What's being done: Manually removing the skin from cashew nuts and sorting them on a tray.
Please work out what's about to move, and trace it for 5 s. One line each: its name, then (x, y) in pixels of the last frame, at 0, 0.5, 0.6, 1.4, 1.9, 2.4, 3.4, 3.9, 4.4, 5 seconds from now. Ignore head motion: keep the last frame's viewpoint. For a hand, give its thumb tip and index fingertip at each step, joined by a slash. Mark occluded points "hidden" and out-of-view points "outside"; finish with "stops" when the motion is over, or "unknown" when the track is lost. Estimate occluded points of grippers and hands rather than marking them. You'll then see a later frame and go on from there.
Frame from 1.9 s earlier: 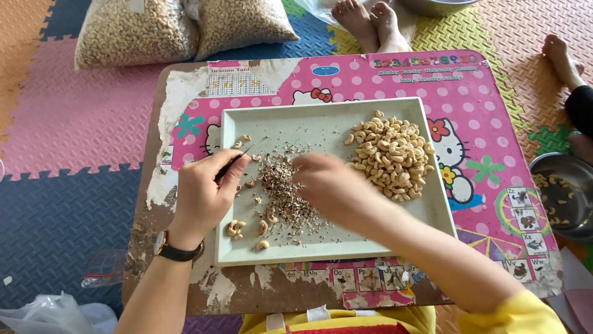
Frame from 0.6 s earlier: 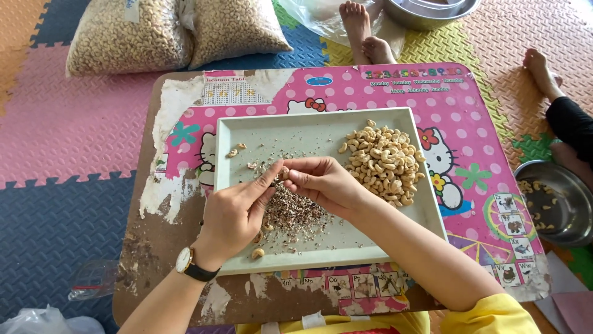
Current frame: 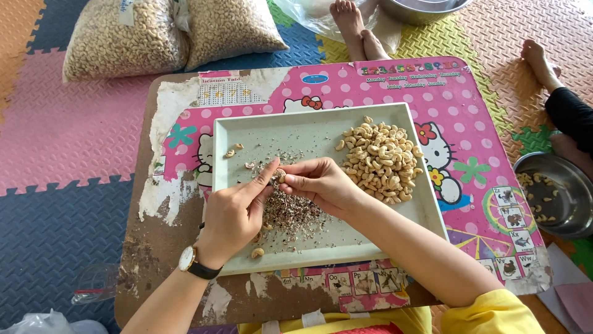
left hand: (271, 187)/(281, 159) (268, 181)/(278, 157) (269, 183)/(281, 158) (260, 181)/(276, 156) (267, 183)/(279, 158) (262, 182)/(278, 158) (265, 181)/(279, 158) (257, 181)/(277, 158) (266, 182)/(280, 160) (266, 183)/(283, 164)

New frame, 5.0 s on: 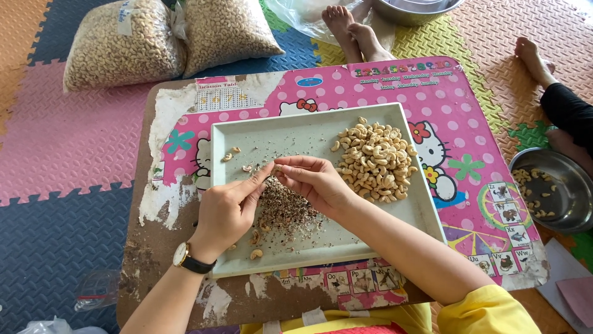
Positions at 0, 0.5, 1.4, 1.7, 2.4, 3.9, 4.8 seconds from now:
cashew nut: (276, 170) (277, 170) (277, 170) (278, 169) (277, 168) (278, 179) (277, 185)
right hand: (288, 169)/(282, 161) (285, 168)/(281, 160) (282, 172)/(279, 161) (283, 171)/(280, 161) (283, 170)/(280, 160) (285, 178)/(280, 170) (283, 182)/(276, 175)

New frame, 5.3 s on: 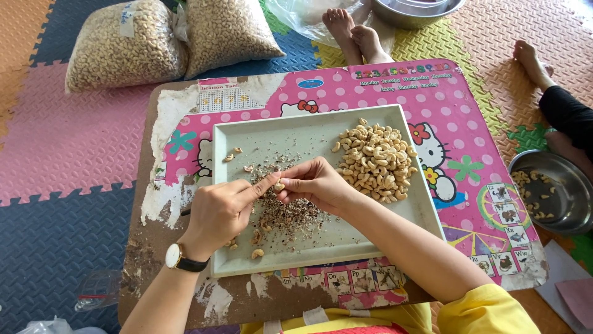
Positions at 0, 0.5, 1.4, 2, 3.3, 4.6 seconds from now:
small black-handled knife: (255, 199) (250, 188) (257, 192) (259, 193) (262, 186) (261, 184)
cashew nut: (279, 186) (272, 177) (276, 178) stops
left hand: (257, 189)/(278, 176) (270, 182)/(274, 195) (262, 187)/(278, 161) (260, 184)/(277, 156) (268, 191)/(267, 178) (266, 187)/(259, 180)

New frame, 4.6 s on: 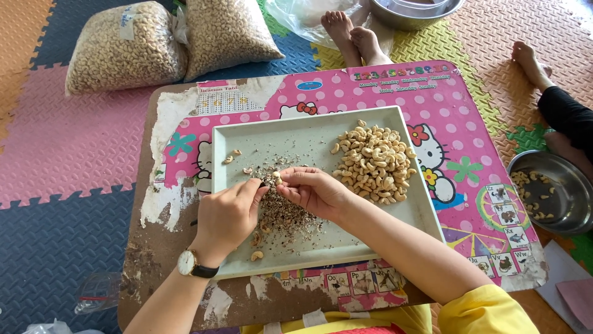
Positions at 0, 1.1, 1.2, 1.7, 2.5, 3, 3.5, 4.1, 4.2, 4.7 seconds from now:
small black-handled knife: (261, 186) (248, 204) (249, 203) (257, 192) (261, 192) (249, 191) (259, 194) (246, 189) (246, 189) (255, 196)
cashew nut: (277, 177) (279, 190) (279, 187) (277, 181) stops
left hand: (266, 189)/(259, 182) (262, 200)/(261, 209) (265, 200)/(266, 202) (265, 193)/(263, 190) (265, 188)/(276, 167) (258, 190)/(278, 169) (258, 188)/(279, 169) (253, 186)/(272, 170) (253, 185)/(274, 167) (264, 188)/(277, 168)
right hand: (289, 176)/(280, 174) (287, 184)/(281, 186) (286, 182)/(281, 183) (288, 179)/(278, 178) (288, 177)/(279, 174) (287, 178)/(278, 176) (285, 178)/(280, 177) (284, 178)/(280, 175) (283, 181)/(278, 175) (278, 187)/(280, 177)

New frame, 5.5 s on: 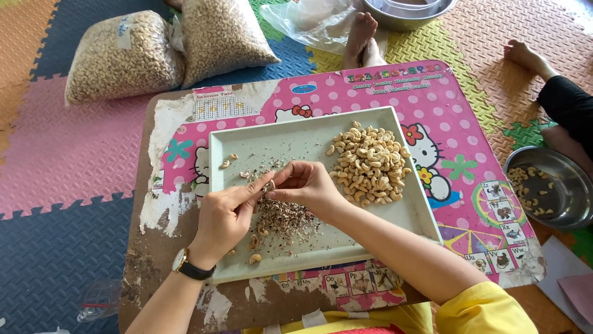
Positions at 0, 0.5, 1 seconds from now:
right hand: (271, 197)/(277, 184) (270, 191)/(275, 182) (280, 175)/(274, 173)

